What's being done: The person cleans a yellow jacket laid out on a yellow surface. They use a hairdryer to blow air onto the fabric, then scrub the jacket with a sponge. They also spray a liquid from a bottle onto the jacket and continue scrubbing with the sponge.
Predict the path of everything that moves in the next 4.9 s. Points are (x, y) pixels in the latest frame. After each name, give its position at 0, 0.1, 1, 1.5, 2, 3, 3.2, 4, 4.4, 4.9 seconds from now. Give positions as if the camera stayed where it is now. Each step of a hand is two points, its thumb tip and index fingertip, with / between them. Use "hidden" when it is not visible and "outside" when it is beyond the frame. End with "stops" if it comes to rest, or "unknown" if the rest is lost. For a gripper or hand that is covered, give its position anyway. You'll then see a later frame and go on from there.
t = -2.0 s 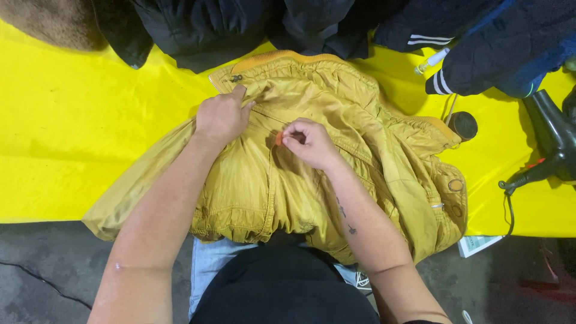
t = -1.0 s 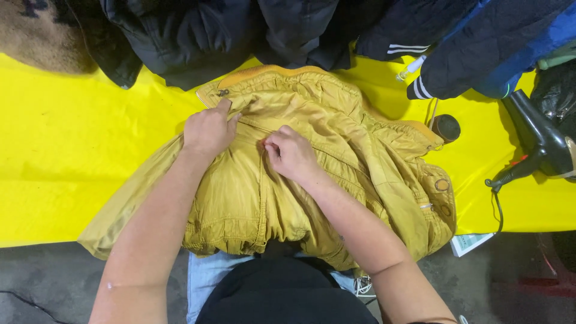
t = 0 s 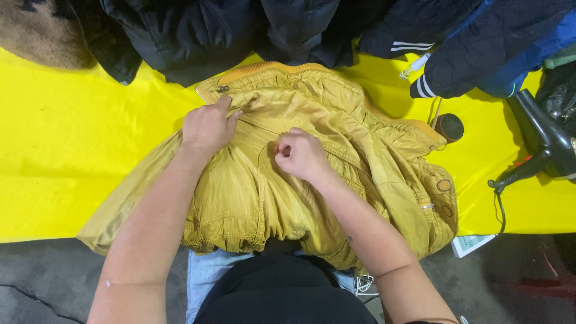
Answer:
small orange sponge: (278, 148) (281, 145) (300, 137) (296, 134) (294, 152) (279, 155) (287, 151) (318, 133) (312, 143) (311, 152)
left hand: (239, 117)/(229, 108) (239, 116)/(228, 108) (238, 115)/(232, 90) (274, 164)/(274, 140) (272, 168)/(278, 138) (272, 170)/(276, 140) (271, 169)/(277, 140) (288, 160)/(292, 140) (297, 178)/(299, 149) (295, 180)/(302, 147)
right hand: (279, 155)/(282, 154) (280, 151)/(283, 148) (304, 135)/(308, 138) (297, 138)/(298, 131) (298, 159)/(296, 161) (283, 156)/(286, 157) (276, 152)/(276, 151) (322, 132)/(324, 130) (312, 147)/(313, 142) (305, 162)/(301, 162)

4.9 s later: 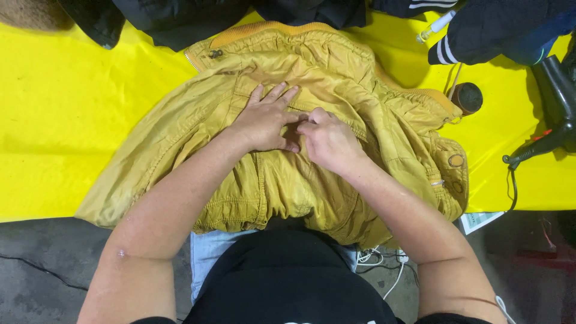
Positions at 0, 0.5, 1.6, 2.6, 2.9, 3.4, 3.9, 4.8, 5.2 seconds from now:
small orange sponge: (314, 124) (313, 134) (297, 134) (301, 133) (302, 127) (312, 135) (314, 114) (308, 118) (313, 118)
left hand: (297, 155)/(304, 119) (297, 154)/(309, 117) (294, 152)/(304, 119) (296, 153)/(304, 115) (297, 154)/(305, 117) (298, 152)/(307, 116) (304, 136)/(303, 106) (296, 117)/(297, 100) (213, 78)/(195, 73)
right hand: (307, 136)/(303, 136) (317, 134)/(315, 134) (291, 138)/(293, 130) (302, 141)/(303, 136) (302, 135)/(303, 127) (315, 141)/(315, 134) (314, 116)/(317, 109) (303, 121)/(308, 115) (312, 121)/(315, 119)

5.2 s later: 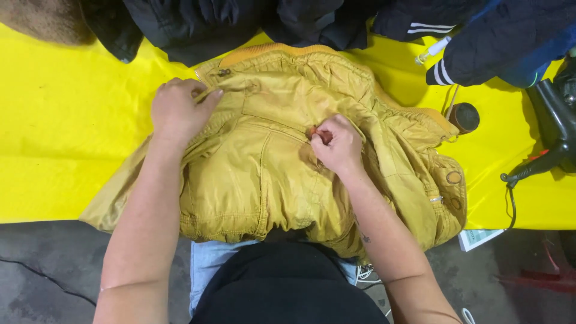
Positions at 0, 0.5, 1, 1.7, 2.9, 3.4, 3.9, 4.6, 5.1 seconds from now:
small orange sponge: (316, 134) (317, 130) (255, 113) (244, 117) (258, 140) (241, 123) (258, 129) (262, 137) (258, 136)
left hand: (223, 94)/(206, 90) (229, 95)/(219, 88) (232, 89)/(217, 90) (230, 91)/(219, 90) stops
right hand: (315, 137)/(318, 135) (314, 132)/(318, 129) (257, 116)/(259, 110) (246, 119)/(242, 117) (260, 144)/(257, 142) (244, 133)/(244, 125) (260, 132)/(259, 129) (265, 141)/(262, 139) (261, 143)/(260, 140)

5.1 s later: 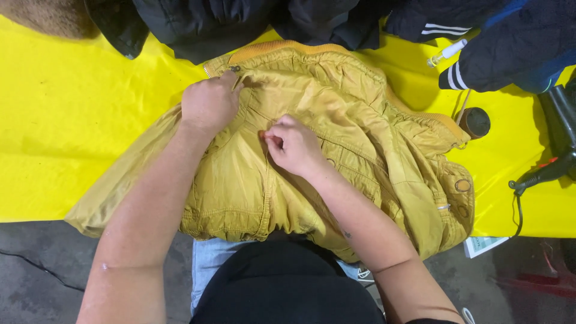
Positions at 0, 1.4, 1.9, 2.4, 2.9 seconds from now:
small orange sponge: (265, 136) (274, 117) (274, 117) (284, 124) (227, 36)
black hair dryer: (563, 135) (563, 135) outside outside outside
left hand: (238, 87)/(229, 88) (235, 82)/(228, 74) (276, 140)/(264, 104) (297, 137)/(292, 110) (254, 50)/(230, 18)
right hand: (268, 143)/(267, 140) (558, 149)/outside (563, 170)/(572, 178) outside/(566, 167) outside

